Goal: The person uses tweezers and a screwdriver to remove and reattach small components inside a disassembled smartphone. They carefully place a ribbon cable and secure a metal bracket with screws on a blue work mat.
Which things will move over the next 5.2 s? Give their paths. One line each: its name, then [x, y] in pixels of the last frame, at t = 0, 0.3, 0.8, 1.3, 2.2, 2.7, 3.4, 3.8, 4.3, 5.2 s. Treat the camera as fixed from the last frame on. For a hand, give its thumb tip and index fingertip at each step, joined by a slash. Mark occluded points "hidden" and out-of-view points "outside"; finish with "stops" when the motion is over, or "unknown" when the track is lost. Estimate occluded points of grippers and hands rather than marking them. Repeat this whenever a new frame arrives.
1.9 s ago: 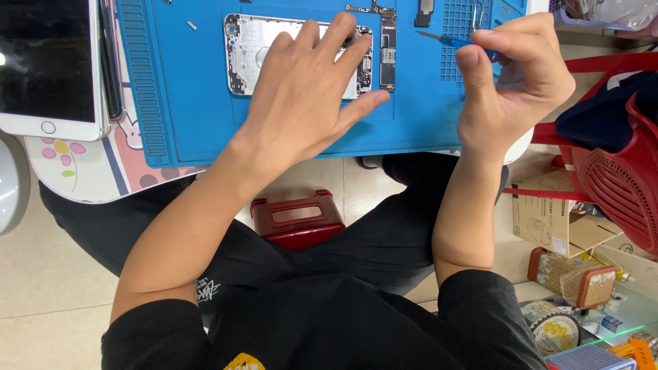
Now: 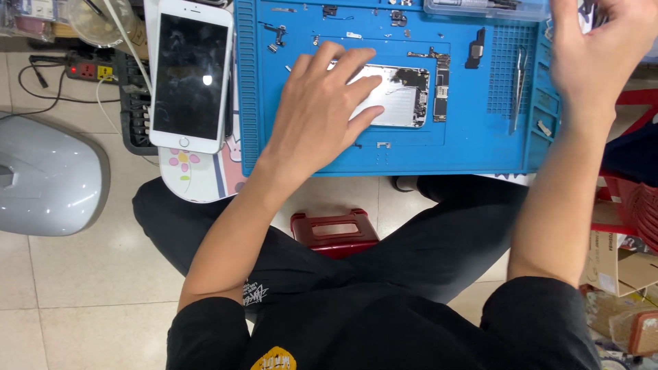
curved metal tweezers: [518, 90] [518, 90] [524, 91] [519, 123] [414, 136] [388, 136] [496, 106] [500, 102] [501, 105] [503, 114]
tiny black phone component: [358, 146] [358, 146] [358, 146] [358, 146] [358, 146] [350, 145] [427, 110] [430, 107] [430, 107] [431, 117]
left hand: [378, 106]/[371, 84] [377, 111]/[370, 85] [387, 127]/[385, 105] [383, 124]/[377, 109] [375, 123]/[368, 100] [373, 123]/[367, 99] [429, 114]/[432, 102] [430, 109]/[433, 99] [426, 110]/[431, 101] [420, 122]/[433, 78]

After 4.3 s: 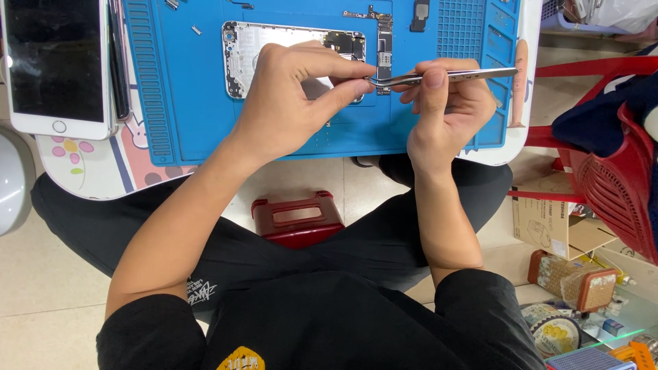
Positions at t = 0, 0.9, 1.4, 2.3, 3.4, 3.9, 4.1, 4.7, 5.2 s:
curved metal tweezers: [444, 75] [446, 85] [434, 108] [441, 83] [452, 86] stops
tiny black phone component: [369, 79] [371, 92] [366, 99] [371, 97] stops
left hand: [369, 83]/[374, 72] [364, 98]/[375, 45] [368, 108]/[377, 43] [376, 101]/[379, 91] [372, 95]/[375, 87] [371, 94]/[375, 85] [371, 94]/[375, 84] [370, 94]/[375, 88] [371, 96]/[377, 91]
right hand: [437, 71]/[420, 72] [431, 79]/[419, 80] [410, 103]/[402, 97] [443, 80]/[422, 82] [445, 79]/[427, 83] [443, 77]/[426, 82] stops

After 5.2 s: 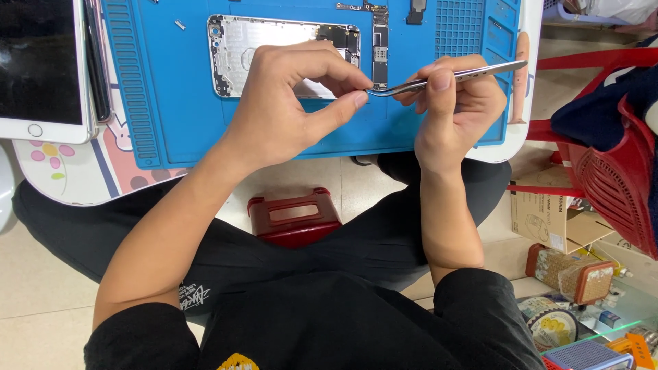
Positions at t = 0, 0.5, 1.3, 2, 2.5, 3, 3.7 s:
curved metal tweezers: [448, 78] [449, 67] [424, 48] [429, 46] [421, 48] [447, 47] [328, 124]
tiny black phone component: [367, 90] [367, 81] [352, 77] hidden hidden hidden hidden
left hand: [365, 94]/[371, 88] [366, 91]/[365, 70] [351, 85]/[346, 79] [348, 81]/[345, 75] [348, 83]/[345, 77] [350, 83]/[347, 77] [273, 30]/[262, 37]
right hand: [442, 69]/[423, 77] [446, 59]/[427, 70] [406, 44]/[396, 54] [413, 44]/[401, 48] [406, 45]/[397, 53] [436, 43]/[421, 42] [306, 124]/[307, 123]

